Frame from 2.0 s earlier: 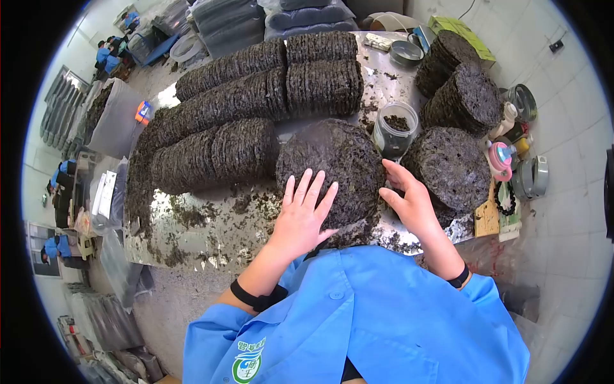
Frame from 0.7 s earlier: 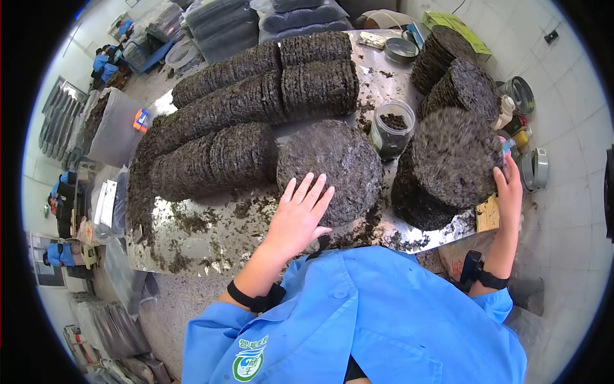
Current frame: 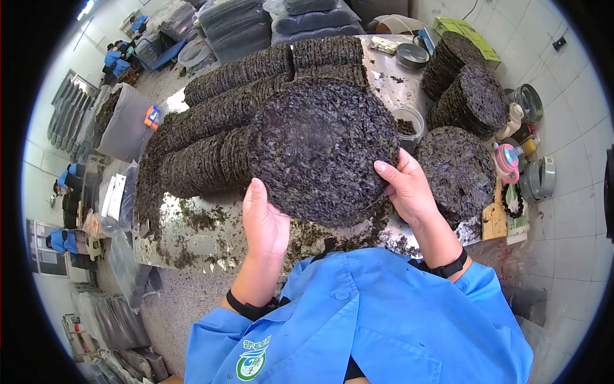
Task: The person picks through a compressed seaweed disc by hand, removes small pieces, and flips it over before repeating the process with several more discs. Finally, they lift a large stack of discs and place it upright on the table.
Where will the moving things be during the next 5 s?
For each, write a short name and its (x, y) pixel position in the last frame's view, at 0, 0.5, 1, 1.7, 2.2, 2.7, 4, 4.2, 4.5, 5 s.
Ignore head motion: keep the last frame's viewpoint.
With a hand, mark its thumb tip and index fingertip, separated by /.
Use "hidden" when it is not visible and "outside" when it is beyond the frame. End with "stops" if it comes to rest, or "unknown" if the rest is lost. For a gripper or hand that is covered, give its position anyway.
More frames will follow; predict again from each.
round dark seaweed disc: (324, 152) (475, 139) (452, 168) (452, 168) hidden hidden hidden hidden hidden hidden
round dark seaweed disc: hidden (325, 181) (317, 156) (314, 158) (462, 150) (456, 163) hidden hidden hidden hidden
round dark seaweed disc: hidden hidden hidden hidden (336, 176) (335, 174) (449, 162) (449, 162) (449, 162) hidden
round dark seaweed disc: hidden hidden hidden hidden hidden hidden (259, 123) (287, 141) (358, 135) (450, 170)
left hand: (252, 179)/(266, 162) (338, 232)/(337, 185) (299, 204)/(296, 176) (258, 187)/(270, 174) (336, 231)/(340, 190) (326, 228)/(331, 194) (221, 157)/(229, 150) (232, 166)/(243, 157) (313, 206)/(299, 161) (320, 215)/(331, 181)
right hand: (376, 162)/(371, 143) (514, 163)/(514, 147) (411, 174)/(411, 137) (366, 168)/(366, 161) (504, 166)/(509, 151) (393, 185)/(400, 155) (380, 120)/(388, 99) (352, 146)/(350, 129) (427, 146)/(426, 128) (459, 182)/(464, 153)

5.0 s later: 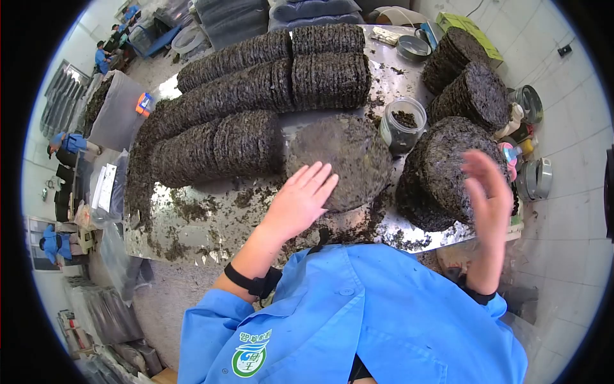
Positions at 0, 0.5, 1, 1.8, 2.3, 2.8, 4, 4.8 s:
round dark seaweed disc: (339, 162) (322, 146) (457, 134) (467, 168) (467, 168) hidden hidden hidden
round dark seaweed disc: hidden hidden (340, 165) (314, 127) (287, 119) (417, 123) hidden hidden
round dark seaweed disc: hidden hidden hidden hidden (344, 172) (344, 172) (450, 148) (470, 181)
short stack of seaweed discs: hidden hidden hidden hidden hidden hidden (345, 162) (331, 161)
left hand: (321, 209)/(334, 173) (261, 174)/(280, 158) (334, 217)/(343, 178) (306, 180)/(304, 160) (282, 162)/(279, 147) (360, 216)/(357, 157) (397, 126)/(398, 119) (346, 215)/(363, 177)
right hand: (468, 181)/(475, 153) (378, 158)/(373, 140) (494, 168)/(498, 149) (365, 169)/(366, 152) (388, 122)/(393, 119) (472, 134)/(489, 110) (513, 175)/(506, 156) (483, 194)/(492, 170)

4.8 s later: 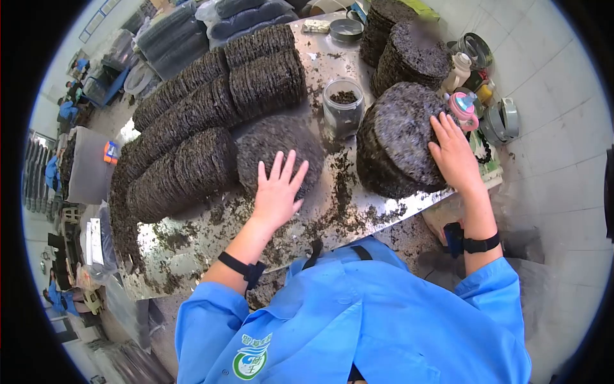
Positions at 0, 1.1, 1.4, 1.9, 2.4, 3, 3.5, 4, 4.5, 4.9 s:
tall stack of seaweed discs: (401, 141) (434, 147) (413, 146) (392, 172) (389, 157) (394, 174) (393, 158) (390, 167) (412, 163) outside
short stack of seaweed discs: (279, 156) (264, 154) stops
left hand: (302, 203)/(306, 162) (365, 152)/(370, 157) (343, 152)/(339, 153) (325, 198)/(311, 199) (310, 199)/(304, 182) (341, 194)/(310, 189) (312, 196)/(309, 187) (349, 186)/(325, 185) (372, 196)/(335, 181) outside
right hand: (433, 143)/(436, 117) (494, 139)/(485, 133) (474, 127)/(463, 124) (455, 131)/(443, 139) (466, 130)/(448, 131) (445, 144)/(448, 131) (458, 146)/(448, 140) (435, 146)/(432, 142) (470, 152)/(458, 143) (453, 36)/(425, 29)

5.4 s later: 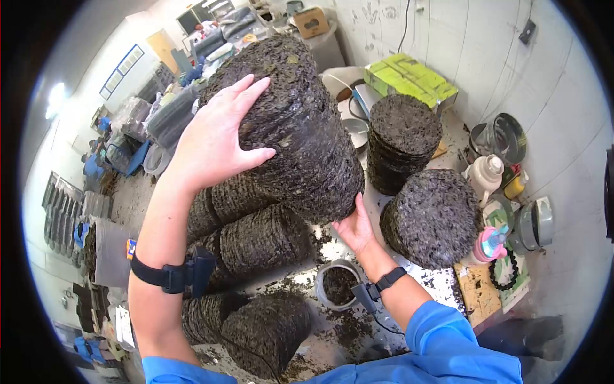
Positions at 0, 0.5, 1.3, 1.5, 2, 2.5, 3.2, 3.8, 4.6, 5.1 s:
tall stack of seaweed discs: (293, 130) (317, 156) (326, 135) (324, 135) (321, 141) (318, 138) (327, 138) (326, 140) (330, 149) (330, 149)
left hand: (260, 150)/(265, 79) (313, 180)/(319, 132) (333, 160)/(332, 119) (328, 158)/(324, 115) (292, 120)/(268, 108) (276, 122)/(270, 134) (289, 149)/(303, 150) (288, 146)/(293, 151) (188, 362)/(162, 329) (265, 382)/(241, 364)
right hand: (359, 193)/(344, 188) (359, 213)/(355, 213) (348, 209)/(354, 207) (348, 218)/(353, 213) (342, 214)/(354, 196) (328, 176)/(350, 153) (347, 175)/(368, 165) (351, 184)/(371, 170) (346, 324)/(340, 295) (264, 327)/(273, 312)

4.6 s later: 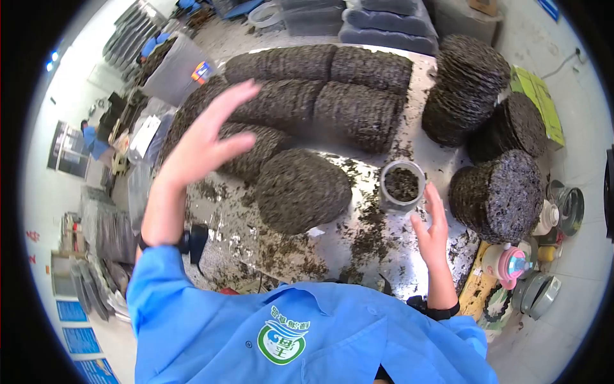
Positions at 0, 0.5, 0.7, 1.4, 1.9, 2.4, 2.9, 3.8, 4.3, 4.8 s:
short stack of seaweed discs: (302, 191) (312, 186) (310, 207) (294, 200) (281, 206) (281, 206) (281, 206) hidden hidden hidden
small bundle of seaweed discs: (261, 149) (261, 149) (261, 149) (261, 149) (261, 149) (259, 152) (233, 113) (260, 215) (244, 214) (244, 214)
left hand: (257, 141)/(258, 90) (272, 236)/(269, 201) (266, 250)/(268, 223) (249, 204)/(253, 171) (235, 185)/(240, 163) (252, 171)/(244, 145) (213, 149)/(206, 125) (227, 215)/(248, 217) (255, 259)/(253, 226) (263, 261)/(265, 227)
right hand: (413, 216)/(428, 186) (326, 176)/(336, 172) (328, 194)/(332, 189) (322, 183)/(340, 183) (296, 171)/(319, 164) (259, 149)/(273, 151) (230, 134)/(242, 101) (246, 261)/(230, 242) (277, 229)/(277, 218) (294, 206)/(297, 202)

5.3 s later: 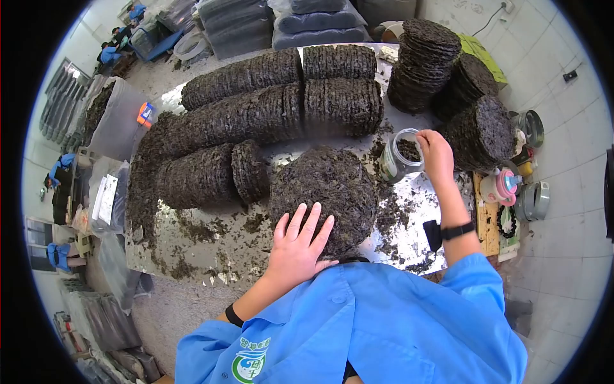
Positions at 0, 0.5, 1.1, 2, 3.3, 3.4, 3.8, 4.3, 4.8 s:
round dark seaweed disc: (323, 201) (306, 196) (312, 194) (312, 189) (291, 160) (299, 170) (339, 130) (315, 153) (438, 194)
left hand: (334, 263)/(330, 219) (300, 243)/(302, 217) (333, 251)/(324, 208) (308, 260)/(292, 217) (244, 194)/(240, 178) (250, 196)/(246, 178) (240, 198)/(226, 177) (286, 230)/(258, 203) (311, 269)/(309, 221)
right hand: (419, 142)/(421, 140) (361, 214)/(364, 177) (349, 230)/(360, 186) (339, 245)/(347, 242) (354, 222)/(360, 181) (341, 228)/(324, 201) (398, 157)/(400, 153) (367, 158)/(368, 158) (465, 212)/(462, 206)

